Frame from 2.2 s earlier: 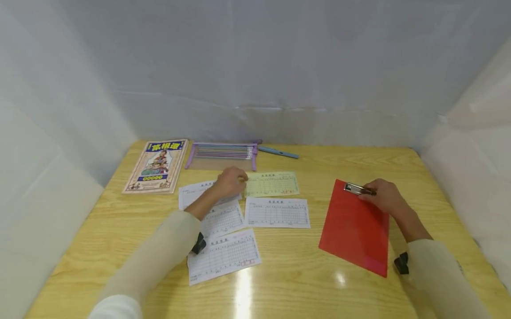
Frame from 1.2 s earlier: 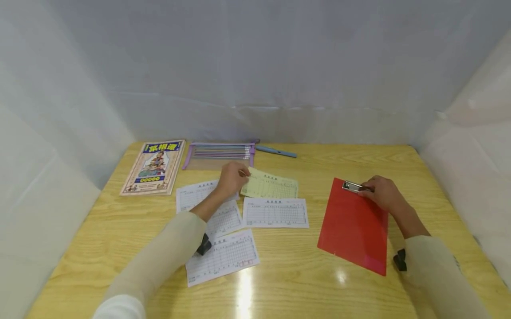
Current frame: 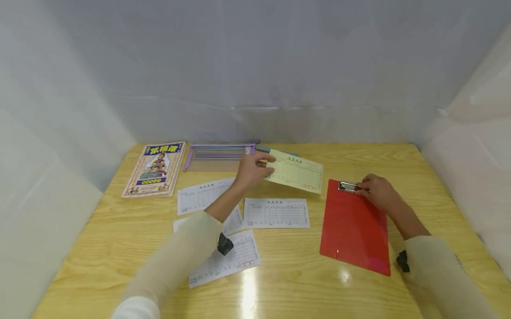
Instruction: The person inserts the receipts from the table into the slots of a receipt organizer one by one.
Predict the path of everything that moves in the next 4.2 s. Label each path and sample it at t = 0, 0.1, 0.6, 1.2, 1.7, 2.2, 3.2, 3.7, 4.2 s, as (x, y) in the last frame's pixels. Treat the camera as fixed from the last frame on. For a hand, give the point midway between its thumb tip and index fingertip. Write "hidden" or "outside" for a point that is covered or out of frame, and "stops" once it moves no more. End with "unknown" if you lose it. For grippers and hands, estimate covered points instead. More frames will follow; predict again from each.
yellow receipt: (295, 171) (303, 178) (336, 207) (348, 210) (353, 209) (353, 208) (353, 204) stops
left hand: (268, 166) (276, 171) (307, 195) (313, 201) (318, 200) (319, 198) (321, 193) (316, 188) (268, 179)

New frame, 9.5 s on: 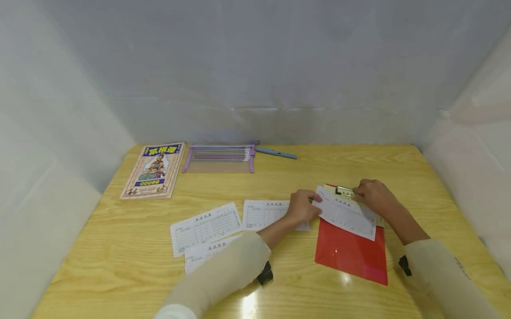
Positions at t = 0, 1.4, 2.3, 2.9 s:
left hand: (313, 204) (318, 204) (321, 201) (298, 196)

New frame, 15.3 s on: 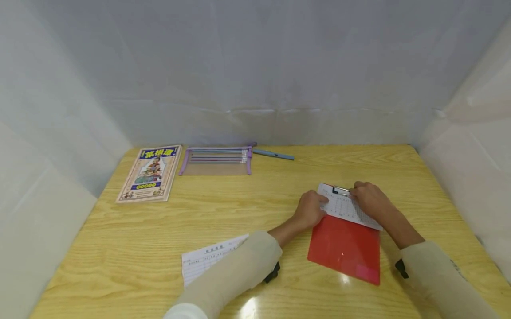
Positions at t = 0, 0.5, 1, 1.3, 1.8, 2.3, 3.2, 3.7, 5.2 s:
white receipt: (205, 257) (205, 257) (205, 257) (205, 257) (205, 257) (220, 266) (224, 250) (241, 212) (343, 212)
left hand: (316, 204) (318, 204) (305, 206) (278, 211) (220, 224) (198, 258) (204, 245) (220, 206) (313, 206)

